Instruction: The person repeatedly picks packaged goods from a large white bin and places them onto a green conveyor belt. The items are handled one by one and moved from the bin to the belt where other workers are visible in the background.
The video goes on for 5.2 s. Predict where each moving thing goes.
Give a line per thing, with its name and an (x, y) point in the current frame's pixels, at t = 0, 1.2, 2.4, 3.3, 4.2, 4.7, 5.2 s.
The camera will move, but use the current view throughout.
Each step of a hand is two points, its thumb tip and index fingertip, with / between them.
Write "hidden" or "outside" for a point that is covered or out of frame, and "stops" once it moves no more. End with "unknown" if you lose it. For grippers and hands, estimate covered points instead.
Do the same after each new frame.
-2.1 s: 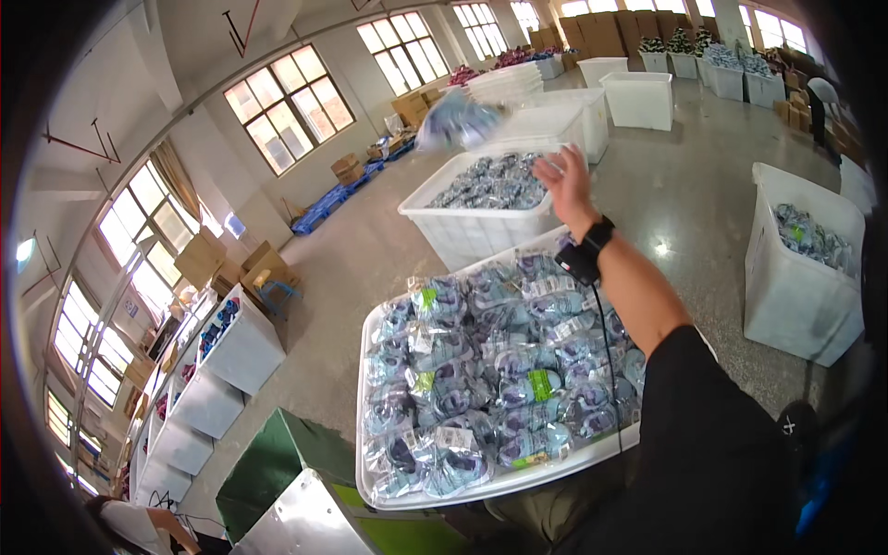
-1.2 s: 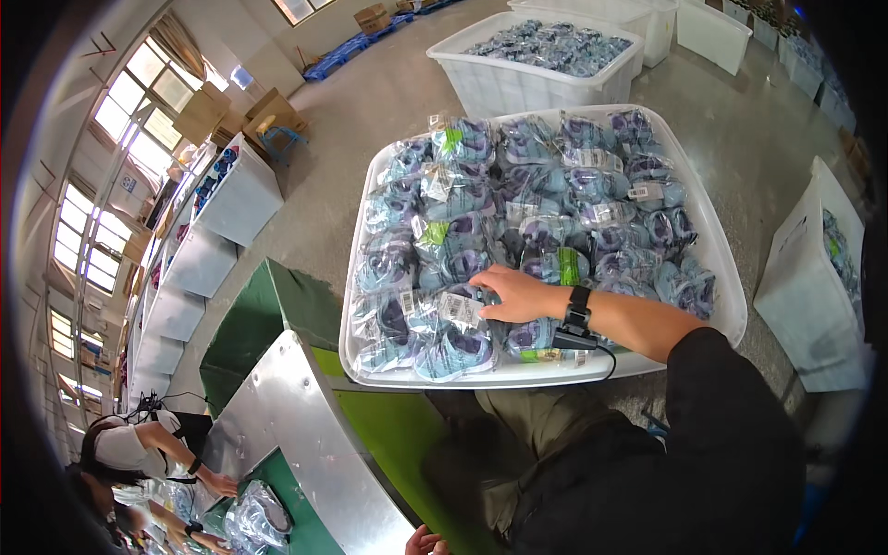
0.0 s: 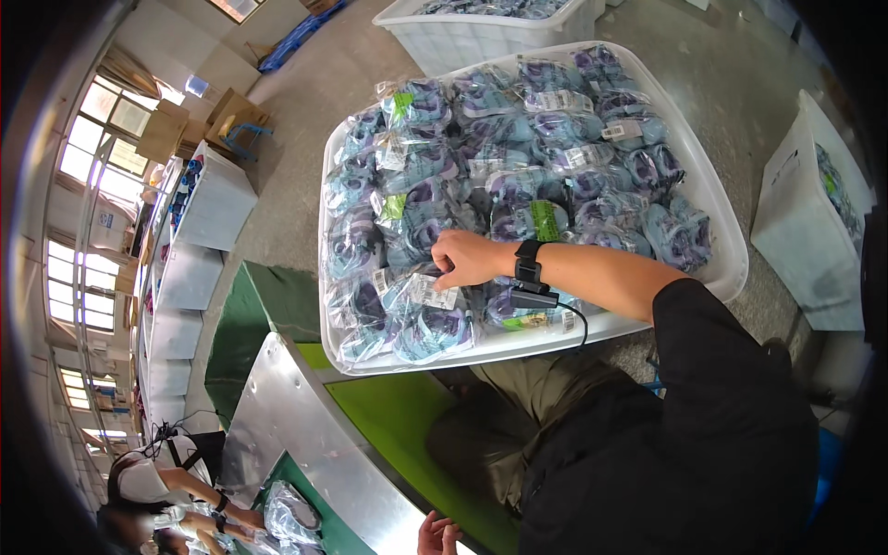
bagged pair of blue and purple shoes: (291, 513) (304, 506) (377, 499) (424, 472) (408, 242) (468, 82) (472, 80)
left hand: (450, 529)/(435, 514) (316, 513)/(311, 528) (385, 526)/(360, 507) (426, 495)/(396, 464) (451, 480)/(424, 456) (442, 519)/(431, 513) (430, 520)/(422, 515)
right hand: (440, 289)/(453, 269) (519, 387)/(517, 380) (453, 452)/(442, 436) (460, 429)/(441, 405) (493, 214)/(451, 192) (515, 89)/(495, 74) (518, 94)/(507, 84)

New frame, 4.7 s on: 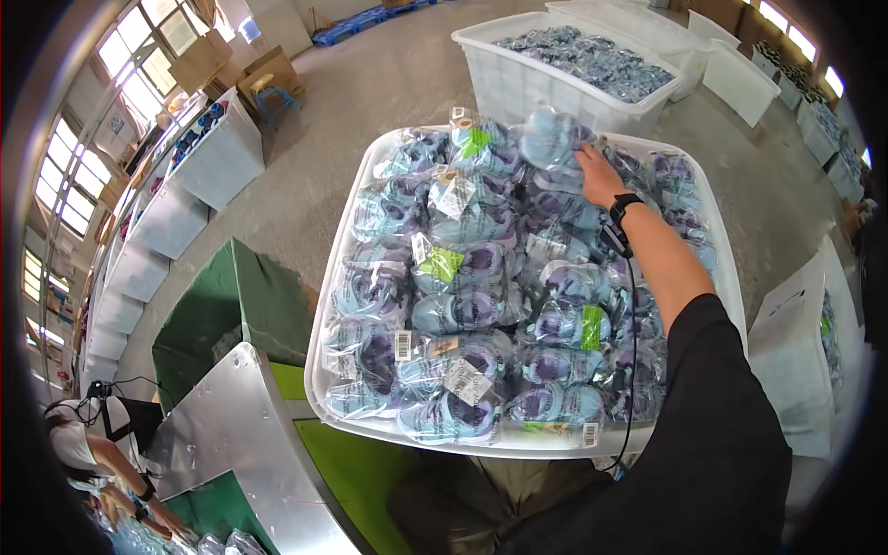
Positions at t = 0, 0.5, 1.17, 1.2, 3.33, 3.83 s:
right hand: (589, 169)/(576, 146) (591, 175)/(584, 162) (570, 178)/(565, 150) (571, 178)/(565, 153) (644, 515)/(646, 522) (654, 461)/(649, 474)

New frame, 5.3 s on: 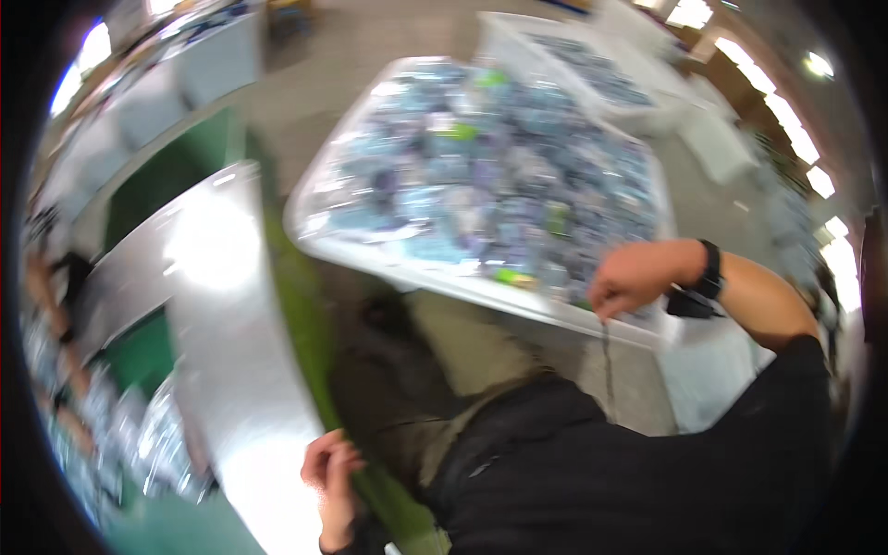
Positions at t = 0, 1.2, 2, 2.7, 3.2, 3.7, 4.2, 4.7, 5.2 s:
bagged pair of blue and purple shoes: (173, 444) (254, 461) (345, 351) (548, 119) hidden hidden hidden hidden (577, 124)
bagged pair of blue shoes with green tag: hidden (168, 452) (168, 452) (168, 452) (184, 448) (190, 454) (319, 510) (310, 478) (406, 348)
left hand: (340, 448)/(337, 432) (263, 518)/(217, 508) (289, 438)/(260, 431) (282, 465)/(239, 443) (184, 472)/(162, 477) (214, 486)/(182, 485) (300, 552)/(269, 540) (304, 520)/(266, 504) (389, 409)/(343, 382)
right hand: (607, 326)/(606, 317) (319, 397)/(314, 385) (333, 435)/(313, 419) (560, 164)/(554, 136) (564, 226)/(553, 200) (505, 275)/(483, 251) (450, 360)/(426, 345) (414, 445)/(376, 434) (422, 389)/(414, 378)

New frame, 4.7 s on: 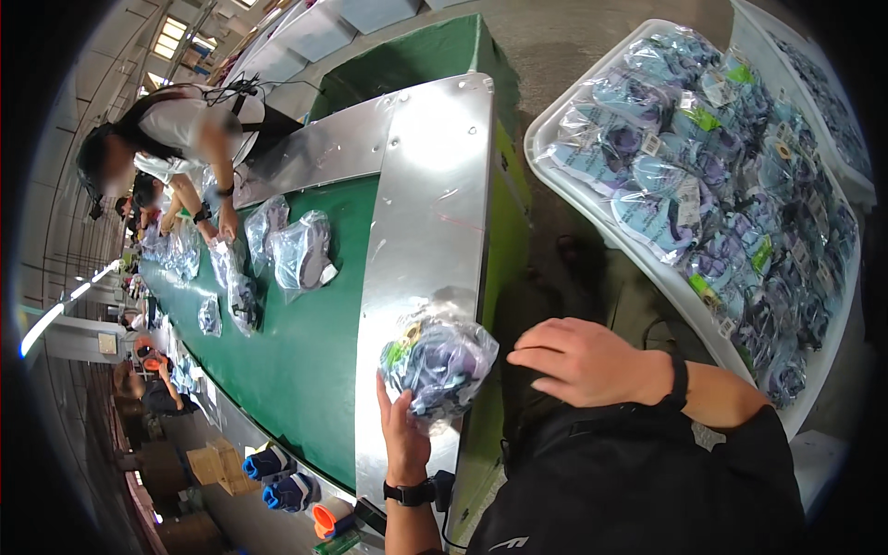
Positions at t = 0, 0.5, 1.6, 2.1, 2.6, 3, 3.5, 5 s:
bagged pair of blue shoes with green tag: (437, 365) (579, 304) (761, 194) stops
bagged pair of blue shoes with green tag: (301, 253) (301, 253) (301, 253) (326, 258) (331, 289) (392, 330) (450, 298) (752, 262)
left hand: (406, 395)/(384, 366) (541, 346)/(516, 303) (372, 322)/(364, 308) (307, 268)/(305, 274) (351, 317)/(319, 306) (338, 363)/(339, 346) (410, 326)/(402, 299) (528, 368)/(520, 335)
right hand: (540, 387)/(516, 361) (577, 346)/(576, 332) (767, 225)/(777, 197) (727, 286)/(732, 245) (659, 327)/(654, 292) (648, 338)/(639, 310) (575, 360)/(560, 330) (712, 341)/(716, 311)

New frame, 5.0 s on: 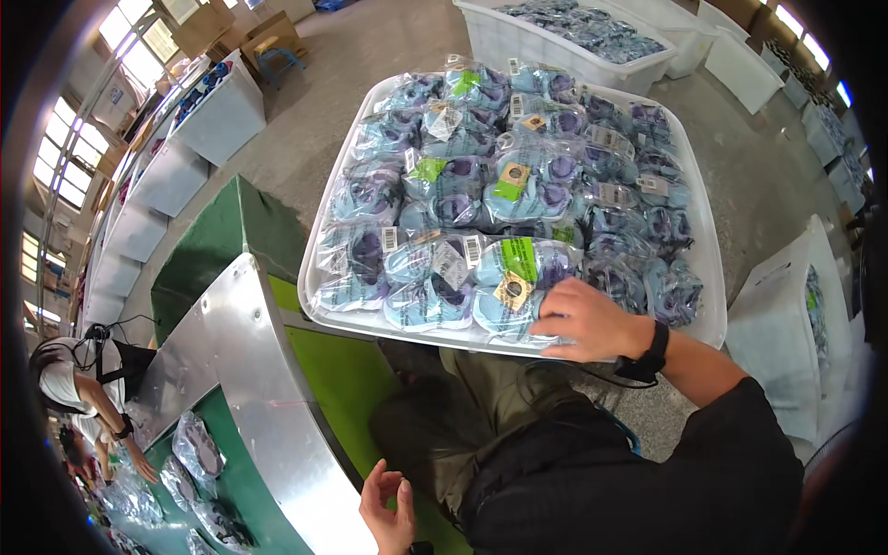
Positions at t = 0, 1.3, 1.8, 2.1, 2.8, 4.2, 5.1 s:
bagged pair of blue and purple shoes: (222, 524) (222, 524) (239, 508) (247, 506) (330, 481) (615, 122) (595, 102)
left hand: (405, 482)/(383, 462) (250, 509)/(232, 513) (252, 518)/(256, 531) (261, 521)/(258, 502) (323, 531)/(302, 526) (317, 486)/(330, 476) (327, 499)/(327, 492)
right hand: (553, 356)/(534, 334) (518, 305)/(495, 281) (495, 328)/(474, 310) (470, 371)/(442, 354) (452, 424)/(424, 416) (639, 133)/(627, 91) (614, 126)/(600, 103)

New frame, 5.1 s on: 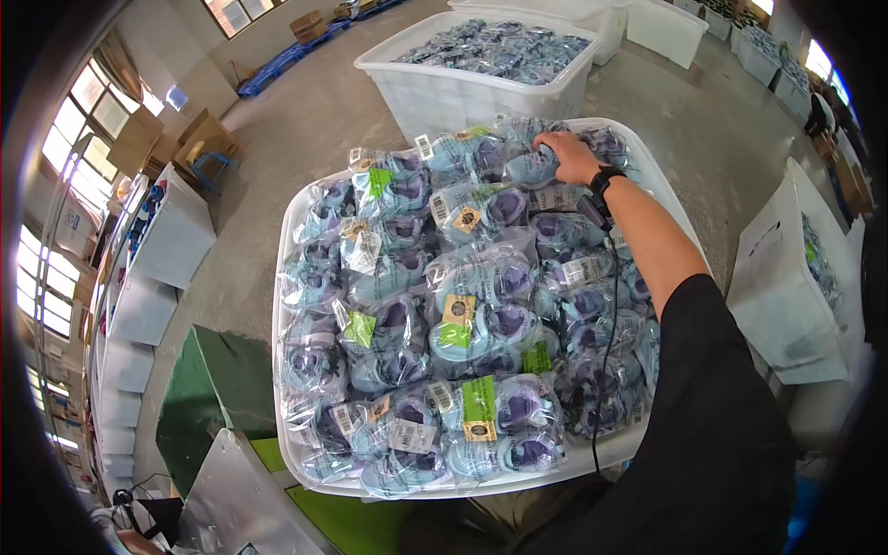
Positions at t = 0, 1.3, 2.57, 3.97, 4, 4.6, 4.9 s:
bagged pair of blue and purple shoes: (533, 151) hidden hidden (552, 161) stops
bagged pair of blue and purple shoes: hidden (274, 552) outside outside outside (422, 554) (480, 501)
right hand: (562, 169)/(538, 147) (537, 418)/(492, 388) (500, 495)/(455, 488) outside outside outside (547, 496)/(502, 497)

